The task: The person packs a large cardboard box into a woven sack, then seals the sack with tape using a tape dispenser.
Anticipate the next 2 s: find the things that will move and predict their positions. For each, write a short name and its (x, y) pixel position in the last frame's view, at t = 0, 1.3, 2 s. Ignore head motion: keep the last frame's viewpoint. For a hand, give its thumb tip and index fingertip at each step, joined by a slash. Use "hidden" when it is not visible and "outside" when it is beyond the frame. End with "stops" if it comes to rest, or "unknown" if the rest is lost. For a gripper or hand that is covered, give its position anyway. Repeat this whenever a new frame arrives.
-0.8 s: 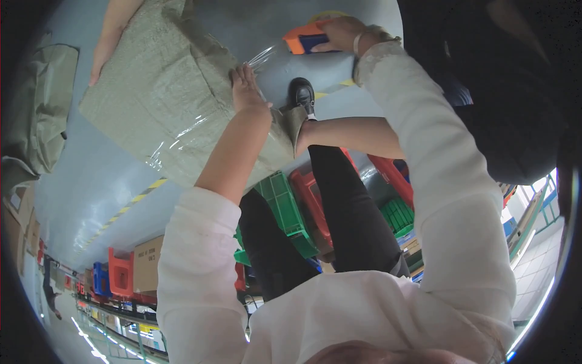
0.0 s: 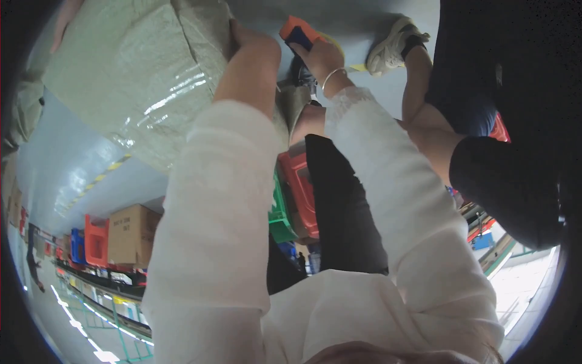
box wrapped in green woven sack: (145, 77) (149, 92) (183, 91)
orange and blue tape dispenser: (305, 38) (249, 61) (287, 13)
left hand: (267, 62)/(258, 41) (245, 125)/(223, 97) (138, 165)/(149, 152)
right hand: (284, 46)/(309, 59) (239, 94)/(265, 79) (269, 31)/(273, 30)

